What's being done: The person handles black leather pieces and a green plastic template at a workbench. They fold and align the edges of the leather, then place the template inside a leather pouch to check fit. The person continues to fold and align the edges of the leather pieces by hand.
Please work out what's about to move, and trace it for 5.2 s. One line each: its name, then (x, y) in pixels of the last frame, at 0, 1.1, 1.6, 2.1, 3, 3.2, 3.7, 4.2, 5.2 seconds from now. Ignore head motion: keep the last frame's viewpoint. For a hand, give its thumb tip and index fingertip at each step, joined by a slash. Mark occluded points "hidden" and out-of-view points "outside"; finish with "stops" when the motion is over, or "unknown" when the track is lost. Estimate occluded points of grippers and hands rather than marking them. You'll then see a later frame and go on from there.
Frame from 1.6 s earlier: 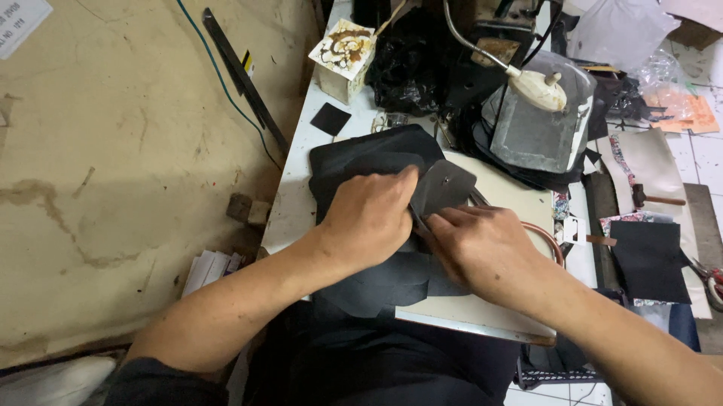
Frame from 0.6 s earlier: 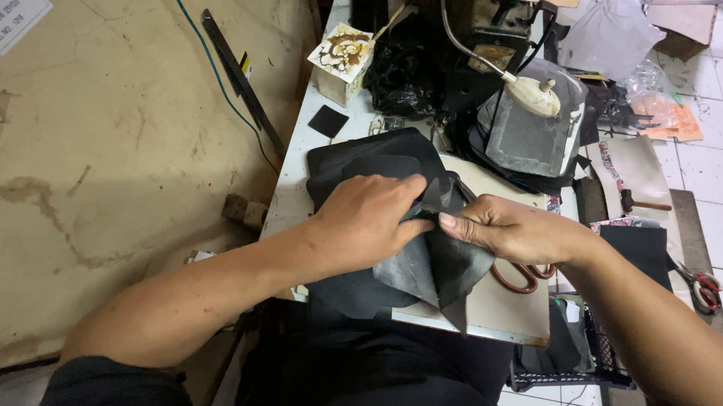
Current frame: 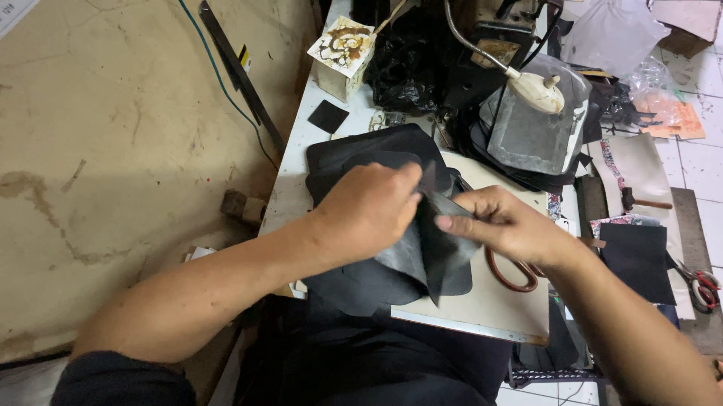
black leather flap with snap and grey backing: (447, 239) (430, 206) (400, 205) (440, 210) (436, 192) (407, 171) (379, 193) (413, 182) (462, 179)
grey leather piece with green strip: (403, 250) (385, 213) (364, 224) (377, 222) (379, 232) (364, 227) (352, 242) (362, 232) (384, 214)
left hand: (412, 192)/(411, 188) (398, 235)/(393, 264) (415, 248)/(411, 252) (396, 249)/(390, 277) (406, 277)/(395, 314) (409, 275)/(397, 309) (429, 275)/(423, 293) (411, 275)/(415, 292) (407, 276)/(399, 298)
right hand: (444, 226)/(460, 243) (448, 214)/(458, 200) (426, 248)/(425, 239) (459, 221)/(458, 207) (473, 186)/(474, 213) (478, 193)/(466, 220) (414, 235)/(421, 256) (447, 232)/(444, 231) (488, 194)/(486, 198)

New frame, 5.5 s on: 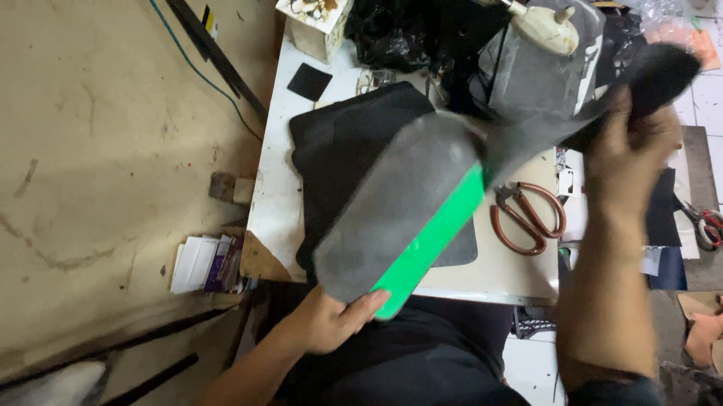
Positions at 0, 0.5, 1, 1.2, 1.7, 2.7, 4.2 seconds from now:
black leather flap with snap and grey backing: (587, 113) (571, 121) (592, 124) (543, 149) (471, 162) (411, 240) (579, 331)
grey leather piece with green strip: (401, 214) (390, 236) (358, 208) (363, 182) (401, 171) (303, 192) (267, 182)
left hand: (380, 297)/(359, 325) (355, 319)/(338, 338) (304, 264)/(294, 295) (243, 227)/(297, 213) (467, 230)/(479, 235) (426, 240)/(416, 277) (286, 214)/(296, 224)
right hand: (584, 121)/(593, 138) (652, 88)/(650, 101) (692, 91)/(690, 118) (603, 139)/(595, 161) (504, 141)/(476, 160) (450, 207)/(453, 203) (593, 352)/(592, 340)

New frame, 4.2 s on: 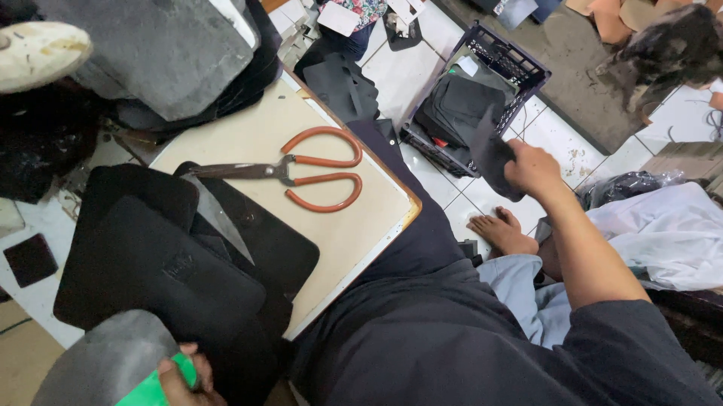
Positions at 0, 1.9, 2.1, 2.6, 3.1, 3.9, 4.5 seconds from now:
grey leather piece with green strip: (119, 367) (242, 305) (270, 284) outside outside (460, 75) (425, 152)
left hand: (168, 364)/(194, 351) (325, 356)/(329, 356) (323, 366)/(322, 365) unknown
right hand: (516, 166)/(510, 154) (343, 306)/(313, 267) (352, 280)/(333, 236) (190, 4)/outside outside (485, 86)/(476, 61) (434, 151)/(422, 139)

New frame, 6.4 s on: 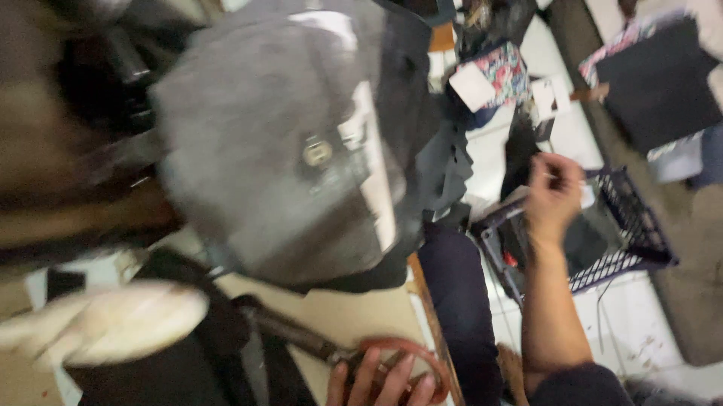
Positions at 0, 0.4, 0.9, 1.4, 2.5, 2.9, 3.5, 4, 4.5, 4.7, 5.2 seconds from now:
small black leather piece: (521, 152) (605, 224) (271, 244) hidden hidden hidden hidden hidden hidden hidden hidden
left hand: (441, 392)/(427, 378) outside outside outside/(79, 349) outside outside outside outside outside outside outside
right hand: (540, 160)/(543, 159) outside (262, 303)/(236, 297) outside outside outside outside outside outside outside outside

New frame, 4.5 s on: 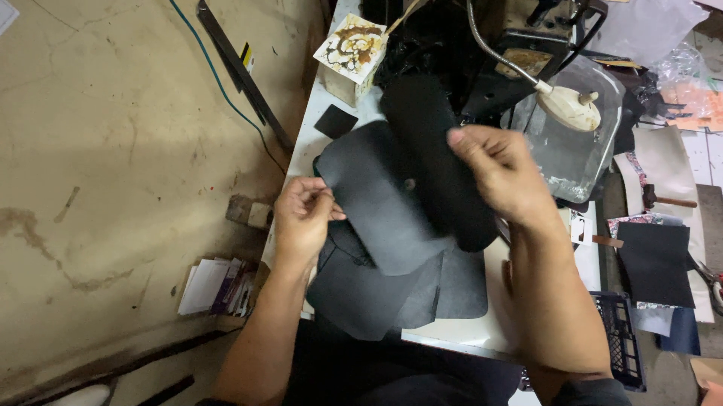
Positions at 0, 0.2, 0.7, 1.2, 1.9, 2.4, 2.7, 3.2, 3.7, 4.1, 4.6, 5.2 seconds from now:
black rounded leather panel with snap: (438, 160) (446, 144) (417, 153) (430, 211) (428, 217) (420, 222) (420, 223) (453, 234) (456, 233) hidden hidden hidden
black rounded leather panel with snap: (378, 197) (372, 205) (410, 156) hidden hidden hidden hidden (421, 227) (435, 224) (430, 231) (431, 222) (440, 217)
left hand: (328, 192)/(324, 186) (323, 197)/(317, 189) (446, 250)/(416, 180) (416, 294)/(412, 253) (416, 294)/(418, 285) (405, 265)/(381, 232) (380, 252)/(378, 227) (434, 265)/(425, 235) (448, 265)/(440, 244) (416, 260)/(413, 232) (402, 276)/(398, 238) (443, 260)/(425, 211)
right hand: (457, 134)/(451, 166) (491, 122)/(482, 147) (453, 202)/(430, 184) (420, 289)/(421, 273) (424, 299)/(423, 289) (409, 311)/(407, 306) (468, 267)/(482, 240) (452, 288)/(452, 270) (435, 303)/(445, 264) (472, 271)/(474, 241) (470, 259)/(473, 228) (471, 259)/(462, 229)

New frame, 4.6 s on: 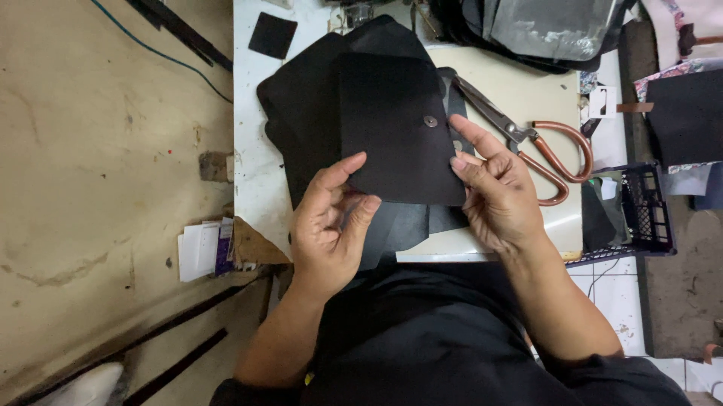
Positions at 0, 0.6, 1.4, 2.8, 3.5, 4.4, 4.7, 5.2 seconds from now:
black rounded leather panel with snap: hidden hidden (398, 105) (375, 118) (371, 121) stops
black rounded leather panel with snap: (398, 130) (403, 120) (360, 110) hidden hidden hidden hidden hidden
left hand: (369, 200)/(355, 158) (405, 171)/(369, 115) (385, 210)/(385, 178) (373, 215)/(376, 198) (376, 219)/(376, 209) stops
right hand: (455, 163)/(455, 125) (455, 162)/(442, 129) (394, 200)/(390, 189) (385, 204)/(378, 201) (381, 212)/(377, 209) stops

